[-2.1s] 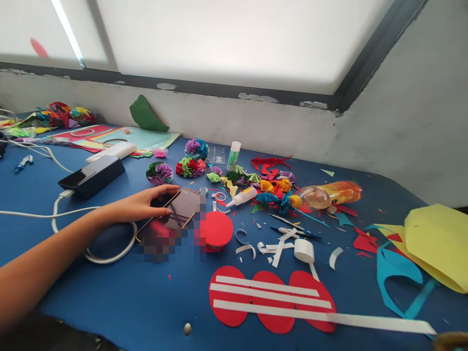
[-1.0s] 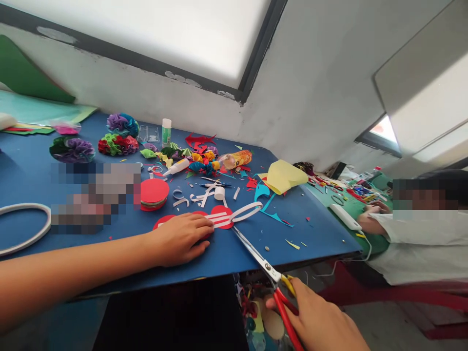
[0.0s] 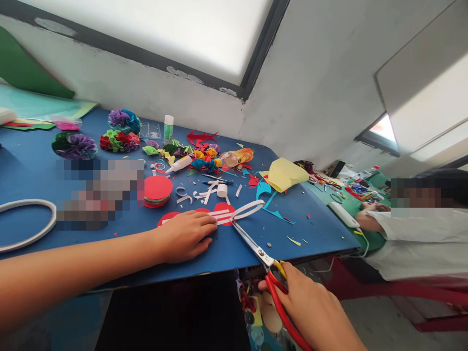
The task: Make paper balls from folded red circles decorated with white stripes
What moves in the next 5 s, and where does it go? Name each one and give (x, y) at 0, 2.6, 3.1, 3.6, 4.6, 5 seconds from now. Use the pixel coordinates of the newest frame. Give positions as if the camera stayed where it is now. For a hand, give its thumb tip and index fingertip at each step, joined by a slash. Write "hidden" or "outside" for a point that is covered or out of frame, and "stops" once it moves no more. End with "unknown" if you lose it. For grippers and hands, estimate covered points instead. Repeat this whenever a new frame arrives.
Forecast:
large scissors with red and yellow handles: (266, 260) (232, 206) (232, 206) (230, 204) (281, 142) (251, 171)
chain of red paper circles with white tape stripes: (208, 217) (199, 224) (194, 226) (194, 226) (206, 186) (203, 196)
left hand: (211, 240)/(220, 233) (229, 239)/(233, 226) unknown

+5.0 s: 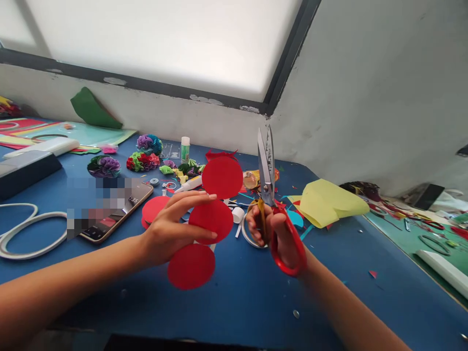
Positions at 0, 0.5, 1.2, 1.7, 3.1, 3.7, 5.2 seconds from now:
large scissors with red and yellow handles: (268, 197) (283, 199) (266, 212) (267, 206) (258, 216) (251, 236) (255, 239)
chain of red paper circles with white tape stripes: (211, 221) (230, 233) (226, 270) (224, 225) (195, 193) (201, 205) (206, 214)
left hand: (205, 230)/(216, 239) (203, 225)/(217, 218) (222, 251)/(223, 243) (212, 224)/(205, 236) (189, 186)/(193, 191) (196, 201)/(197, 209) (196, 209)/(198, 219)
right hand: (280, 214)/(256, 217) (248, 227)/(260, 223) (239, 253)/(246, 243) (263, 238)/(244, 230) (255, 233)/(245, 228) (233, 254)/(238, 243) (237, 248)/(240, 249)

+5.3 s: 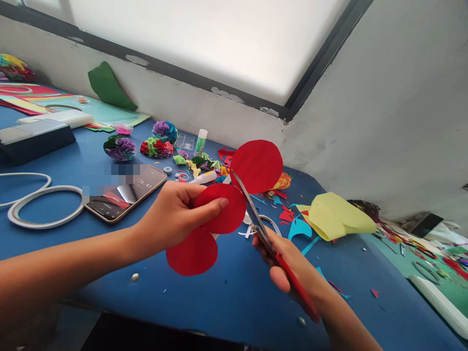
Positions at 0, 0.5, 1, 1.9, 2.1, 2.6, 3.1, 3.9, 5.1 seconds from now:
large scissors with red and yellow handles: (266, 241) (268, 242) (268, 243) (263, 243) (263, 243) (260, 243) (257, 247) (257, 251) (257, 246)
chain of red paper circles with white tape stripes: (220, 209) (219, 209) (216, 208) (208, 209) (207, 209) (200, 210) (195, 222) (192, 224) (175, 235)
left hand: (227, 203)/(227, 213) (227, 203)/(225, 215) (225, 202)/(221, 212) (221, 202)/(222, 211) (220, 202)/(220, 212) (214, 204)/(204, 216) (210, 215)/(197, 227) (207, 218)/(198, 228) (209, 222)/(204, 226)
right hand: (253, 246)/(254, 249) (254, 247)/(258, 253) (255, 253)/(259, 256) (250, 256)/(260, 261) (250, 257)/(261, 262) (249, 258)/(263, 266) (252, 260)/(258, 266) (250, 267)/(257, 269) (293, 278)/(262, 272)

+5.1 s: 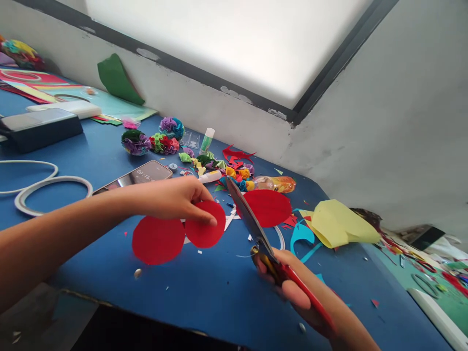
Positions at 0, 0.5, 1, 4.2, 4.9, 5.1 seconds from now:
large scissors with red and yellow handles: (264, 249) (268, 253) (285, 266) (265, 244) (265, 243) (265, 246)
chain of red paper circles with white tape stripes: (183, 232) (199, 247) stops
single red paper circle with white tape stripes: (266, 208) (257, 201) (242, 210) (226, 205) (221, 197) (218, 195)
left hand: (217, 221)/(210, 225) (245, 231)/(249, 215) (232, 215)/(229, 215) (236, 199)/(224, 188) (233, 192)/(226, 184) (232, 189)/(227, 186)
right hand: (304, 284)/(266, 274) (275, 268)/(267, 291) (280, 279)/(270, 301) (256, 269)/(256, 257) (252, 258)/(259, 259) (251, 258)/(260, 259)

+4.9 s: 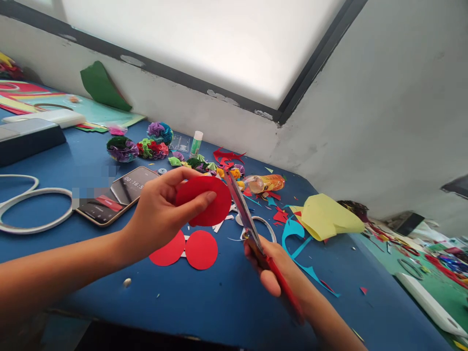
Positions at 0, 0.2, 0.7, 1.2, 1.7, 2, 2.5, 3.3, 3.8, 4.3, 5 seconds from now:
large scissors with red and yellow handles: (254, 242) (254, 246) (253, 244) (253, 244) (251, 242) (251, 244) (250, 245) (257, 245) (256, 245) (256, 245) (261, 234)
single red paper circle with white tape stripes: (204, 201) (201, 199) (202, 201) (202, 201) (201, 200) (202, 199) (204, 205) (202, 202) (202, 204) (202, 204) (202, 258)
left hand: (215, 195)/(209, 188) (214, 192)/(211, 189) (215, 194)/(211, 192) (216, 194)/(211, 194) (213, 190)/(212, 191) (213, 190)/(212, 191) (217, 193)/(214, 196) (217, 193)/(216, 195) (218, 196)/(219, 197) (218, 194)/(218, 197) (211, 253)/(210, 254)
right hand: (242, 258)/(249, 259) (241, 259)/(250, 259) (240, 261)/(249, 259) (247, 261)/(252, 260) (248, 263)/(253, 262) (244, 262)/(251, 263) (238, 255)/(250, 263) (243, 263)/(257, 262) (240, 267)/(257, 261) (239, 263)/(261, 261) (246, 247)/(269, 247)

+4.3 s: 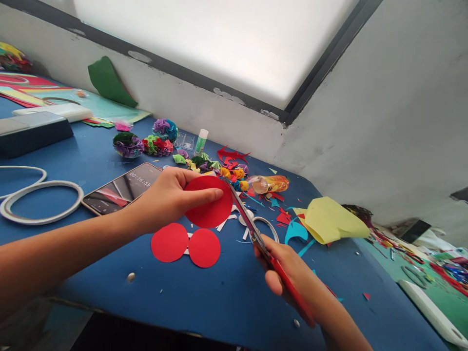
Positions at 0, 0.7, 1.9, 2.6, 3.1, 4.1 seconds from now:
large scissors with red and yellow handles: (260, 245) (265, 235) (250, 230) (252, 226) stops
single red paper circle with white tape stripes: (208, 202) (205, 255) (209, 254) (207, 255) (205, 281) (230, 243)
left hand: (225, 192)/(225, 195) (214, 251)/(213, 252) (218, 192)/(213, 193) (221, 220)/(206, 234) (221, 216)/(206, 231) (224, 220)/(215, 226)
right hand: (243, 262)/(265, 261) (249, 246)/(273, 247) (248, 243)/(257, 231) (205, 272)/(209, 237) (211, 281)/(211, 246) (237, 242)/(229, 239)

